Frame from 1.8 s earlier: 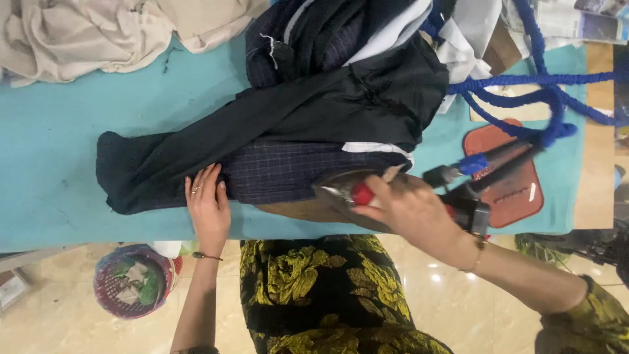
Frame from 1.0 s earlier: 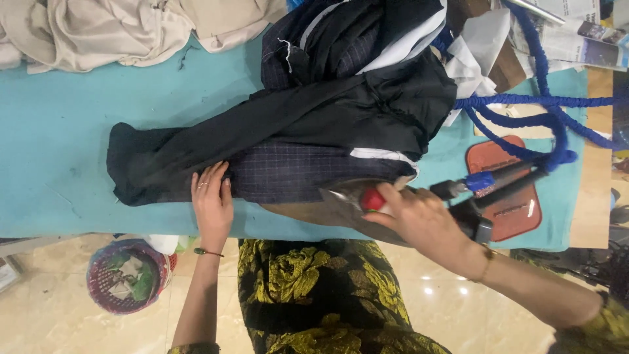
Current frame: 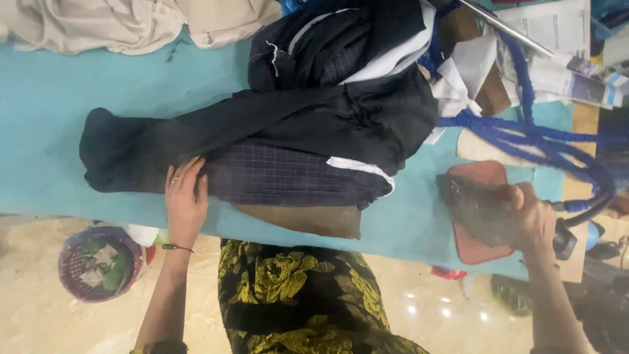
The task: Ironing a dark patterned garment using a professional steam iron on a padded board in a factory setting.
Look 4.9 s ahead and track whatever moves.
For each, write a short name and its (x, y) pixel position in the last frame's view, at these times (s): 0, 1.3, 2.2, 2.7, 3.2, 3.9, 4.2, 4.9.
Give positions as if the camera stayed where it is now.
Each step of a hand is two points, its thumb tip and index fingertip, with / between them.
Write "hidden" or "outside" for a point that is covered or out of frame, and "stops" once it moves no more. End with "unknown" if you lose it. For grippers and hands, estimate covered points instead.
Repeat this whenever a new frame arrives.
dark plaid garment with black and white lining: (300, 123) (337, 145) (355, 58) (274, 105) (272, 109) (282, 113) (284, 120) (283, 124)
left hand: (202, 177)/(205, 162) (272, 122)/(269, 104) outside (205, 40)/(170, 32) (203, 83)/(190, 85) (200, 90)/(177, 102) (208, 141)/(183, 99) (158, 140)/(129, 160)
right hand: (500, 202)/(504, 179) (457, 241)/(467, 211) (556, 131)/(558, 117) (448, 128)/(458, 98) (443, 136)/(438, 144) (465, 142)/(460, 151) (493, 137)/(489, 149) (488, 122)/(484, 135)

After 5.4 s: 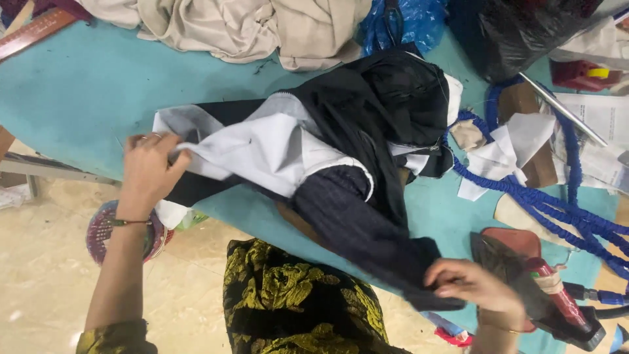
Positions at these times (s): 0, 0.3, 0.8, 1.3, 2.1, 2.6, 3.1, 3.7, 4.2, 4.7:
dark plaid garment with black and white lining: (334, 157) (329, 159) (343, 147) (348, 141) (346, 138) (341, 139) (325, 152) (332, 128) (333, 101) (293, 110)
left hand: (183, 154)/(178, 156) (232, 171)/(219, 153) (326, 134)/(316, 142) (317, 167)/(309, 145) (304, 161)/(297, 158) (256, 112)/(253, 110) (199, 89)/(178, 71) (334, 70)/(339, 56) (384, 121)/(380, 114) (285, 82)/(319, 81)
right hand: (436, 292)/(429, 286) (402, 289)/(398, 286) (524, 189)/(530, 185) (521, 166)/(525, 167) (518, 167)/(519, 170) (478, 193)/(478, 184) (499, 211)/(482, 202) (436, 200)/(455, 175) (626, 87)/(614, 85) unknown

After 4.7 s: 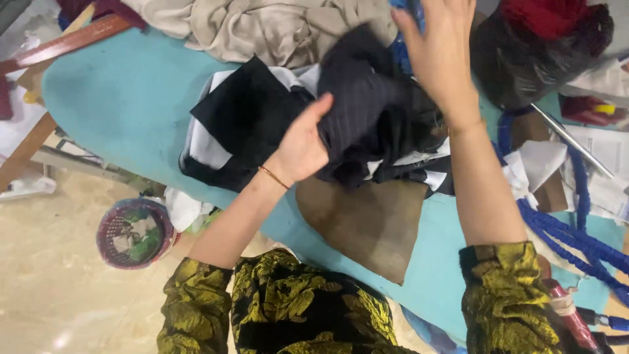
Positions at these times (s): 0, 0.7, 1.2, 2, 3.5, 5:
dark plaid garment with black and white lining: (329, 118) (298, 113) (316, 109) (365, 109) (343, 119) (352, 107)
left hand: (324, 92)/(355, 93) (172, 129)/(195, 101) (224, 39)/(221, 13) (327, 25)/(339, 6) (347, 136)/(349, 148) (331, 142)/(324, 111)

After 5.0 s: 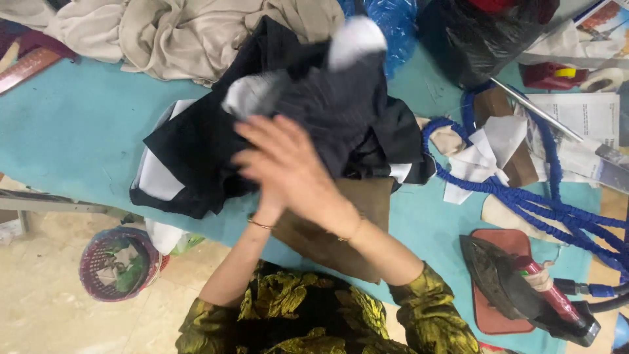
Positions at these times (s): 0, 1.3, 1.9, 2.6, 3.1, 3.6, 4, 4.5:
dark plaid garment with black and white lining: (290, 118) (257, 136) (214, 142) (219, 140) (220, 139) (209, 137) (192, 148) (131, 154)
left hand: (282, 154)/(266, 124) (230, 215)/(219, 208) (83, 108)/(47, 86) (184, 157)/(184, 139) (151, 139)/(120, 128) (185, 184)/(130, 170) (38, 167)/(78, 169) outside
right hand: (269, 161)/(267, 148) (356, 167)/(375, 138) (348, 136)/(341, 127) (372, 114)/(343, 95) (333, 121)/(308, 83) (283, 120)/(266, 105) (291, 78)/(258, 55) outside

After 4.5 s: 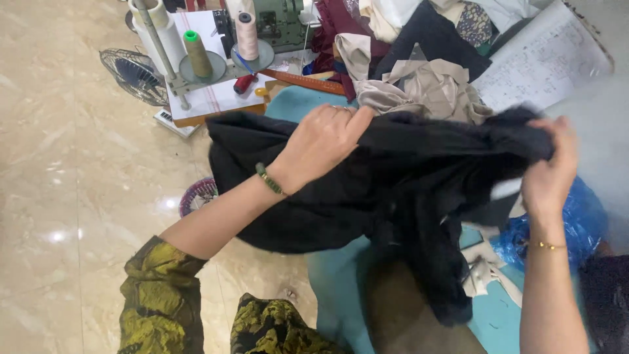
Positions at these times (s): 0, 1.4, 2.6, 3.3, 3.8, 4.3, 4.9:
dark plaid garment with black and white lining: (388, 182) (404, 312) (400, 324) (420, 312) (414, 313) (420, 314) (422, 320)
left hand: (352, 128)/(362, 121) outside (418, 304)/(426, 305) (409, 298)/(426, 296) (405, 324)/(427, 298) outside outside
right hand: (540, 163)/(530, 131) outside outside outside/(446, 345) outside outside outside

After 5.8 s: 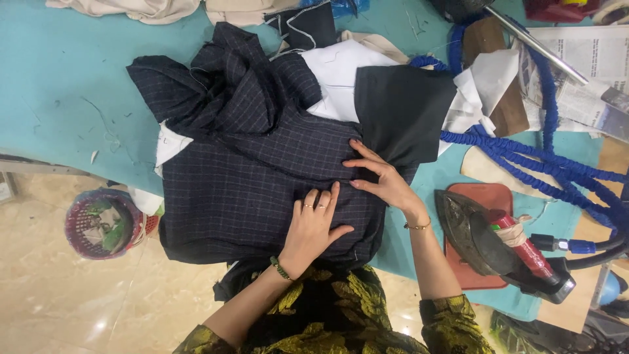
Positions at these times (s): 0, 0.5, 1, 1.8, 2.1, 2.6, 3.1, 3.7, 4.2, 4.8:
steam iron with red handle: (494, 243) (494, 243) (492, 240) (405, 214) (390, 212) (336, 196) (318, 192) (272, 171) (321, 197) (361, 218)
dark plaid garment with black and white lining: (283, 159) (280, 160) (279, 160) (281, 164) (276, 163) (265, 164) (252, 163) (249, 157) (255, 152) (266, 158)
left hand: (354, 228)/(337, 185) (352, 228)/(335, 185) (351, 225)/(335, 182) (344, 229)/(315, 183) (298, 210)/(274, 169) (245, 168)/(241, 141) (196, 134)/(207, 131) (194, 127)/(198, 126) stops
right hand: (350, 185)/(343, 164) (360, 183)/(355, 162) (489, 233)/(515, 209) (392, 220)/(401, 195) (373, 216)/(382, 194) (310, 194)/(324, 170) (290, 186)/(307, 163) (241, 164)/(260, 140) (294, 188)/(314, 170) (341, 214)/(362, 193)

